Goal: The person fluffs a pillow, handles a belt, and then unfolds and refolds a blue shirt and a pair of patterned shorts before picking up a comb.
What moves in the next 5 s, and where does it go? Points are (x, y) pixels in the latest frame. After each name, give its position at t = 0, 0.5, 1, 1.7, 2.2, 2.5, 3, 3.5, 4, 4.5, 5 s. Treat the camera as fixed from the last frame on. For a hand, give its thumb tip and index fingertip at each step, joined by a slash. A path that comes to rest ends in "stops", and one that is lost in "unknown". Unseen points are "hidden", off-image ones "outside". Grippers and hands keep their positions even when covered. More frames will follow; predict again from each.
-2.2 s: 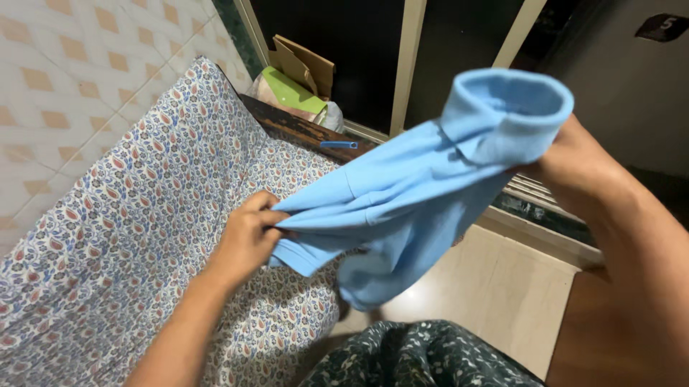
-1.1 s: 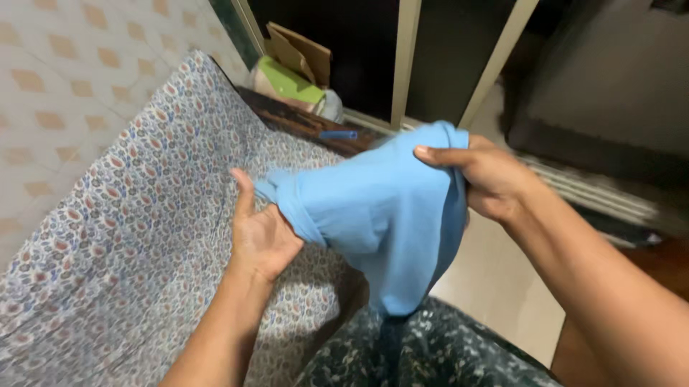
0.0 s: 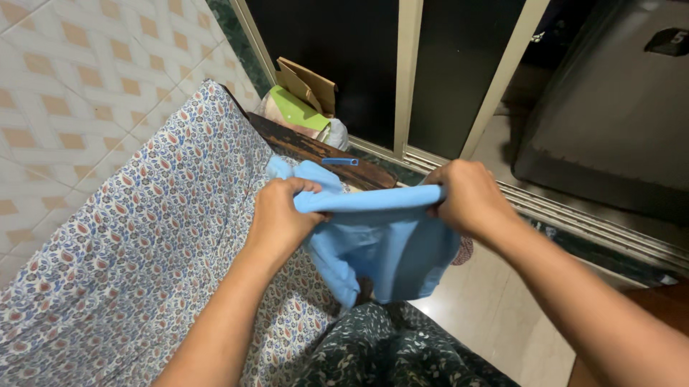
light blue shirt: (377, 231) (393, 197) (430, 204) (487, 211) (473, 285) (475, 281) (565, 274) outside outside hidden hidden
left hand: (324, 217)/(317, 190) (310, 181)/(309, 170) (348, 146)/(351, 141) (383, 167)/(374, 126) (410, 210)/(418, 226) (372, 264)/(395, 233) (428, 172)/(433, 160) (483, 177)/(462, 188) outside unknown
right hand: (439, 211)/(422, 190) (487, 166)/(472, 150) (518, 135)/(500, 150) (551, 201)/(554, 175) (517, 269)/(506, 248) (556, 323)/(522, 268) (629, 253)/(641, 217) outside outside unknown

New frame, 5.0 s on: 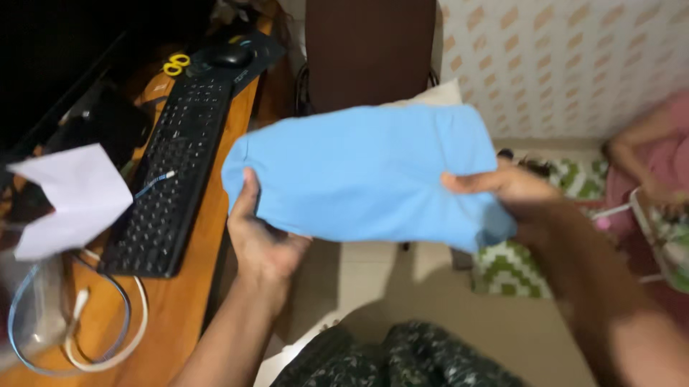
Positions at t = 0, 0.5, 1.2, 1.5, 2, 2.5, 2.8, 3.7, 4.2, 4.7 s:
light blue shirt: (366, 174) (385, 119) (394, 134) (380, 121) hidden hidden hidden hidden hidden hidden
left hand: (252, 171)/(275, 163) (288, 84)/(298, 92) (270, 199)/(274, 206) (291, 223)/(289, 225) outside/(310, 384) outside unknown
right hand: (449, 178)/(431, 171) (449, 87)/(453, 101) (440, 116)/(448, 106) (390, 99)/(394, 95) (257, 180)/(255, 189) outside outside unknown

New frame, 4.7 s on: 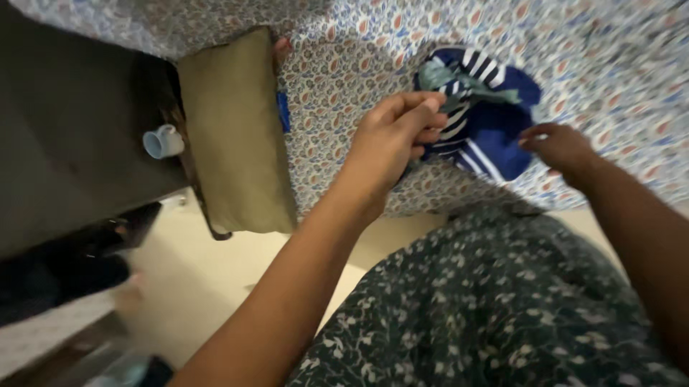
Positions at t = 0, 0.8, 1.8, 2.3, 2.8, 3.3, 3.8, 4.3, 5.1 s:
navy and teal patterned shorts: (481, 113) (574, 111) hidden hidden hidden hidden hidden hidden hidden
left hand: (430, 106)/(439, 103) (592, 187)/(542, 59) unknown
right hand: (525, 146)/(525, 141) (604, 92)/(655, 84) unknown

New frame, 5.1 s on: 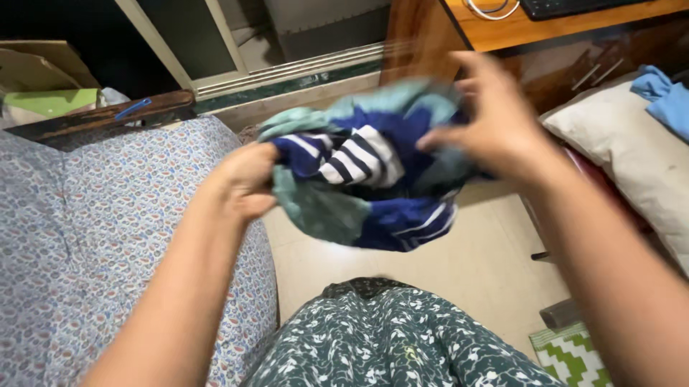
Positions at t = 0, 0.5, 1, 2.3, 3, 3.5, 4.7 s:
navy and teal patterned shorts: (366, 167) (341, 176) (381, 206) (570, 123) outside (682, 11) outside
left hand: (295, 148)/(309, 139) (262, 160)/(273, 139) (336, 173)/(340, 185) (499, 30)/(505, 36) (599, 34)/outside outside outside
right hand: (429, 130)/(454, 71) (405, 96)/(388, 113) (461, 98)/(468, 96) outside/(663, 97) outside outside outside

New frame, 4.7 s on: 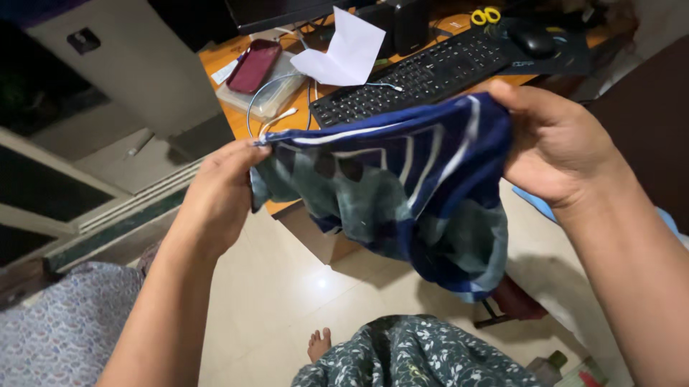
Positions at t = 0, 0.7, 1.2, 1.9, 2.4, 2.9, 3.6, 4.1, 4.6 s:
navy and teal patterned shorts: (398, 188) (402, 186) (404, 234) (426, 193) (452, 174) (519, 184) (465, 191) (498, 206) (537, 194)
left hand: (258, 148)/(272, 151) (305, 204)/(329, 163) (309, 178)/(326, 157) (383, 139)/(400, 103) (443, 159)/(471, 114) (436, 248)/(451, 203) (476, 160)/(467, 141) (345, 170)/(349, 170) (328, 168)/(335, 169)
right hand: (492, 91)/(467, 115) (482, 217)/(508, 161) (536, 259)/(545, 232) (513, 210)/(512, 167) (470, 210)/(484, 146) (606, 123)/(598, 146) (449, 197)/(478, 165) (534, 207)/(566, 183) (458, 190)/(464, 170)

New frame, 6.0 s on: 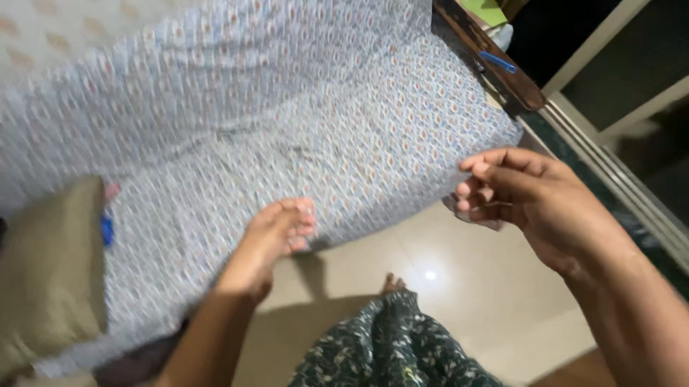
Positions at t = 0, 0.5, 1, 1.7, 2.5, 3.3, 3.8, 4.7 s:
blue plastic comb: (497, 61) (497, 61) (497, 61) (497, 61) (472, 42) (494, 13) (579, 4) outside
left hand: (298, 209)/(309, 206) (353, 54)/(359, 63) outside outside outside outside outside outside
right hand: (487, 163)/(470, 169) (490, 50)/(481, 59) outside (535, 3)/outside (491, 35)/(491, 21) outside outside outside

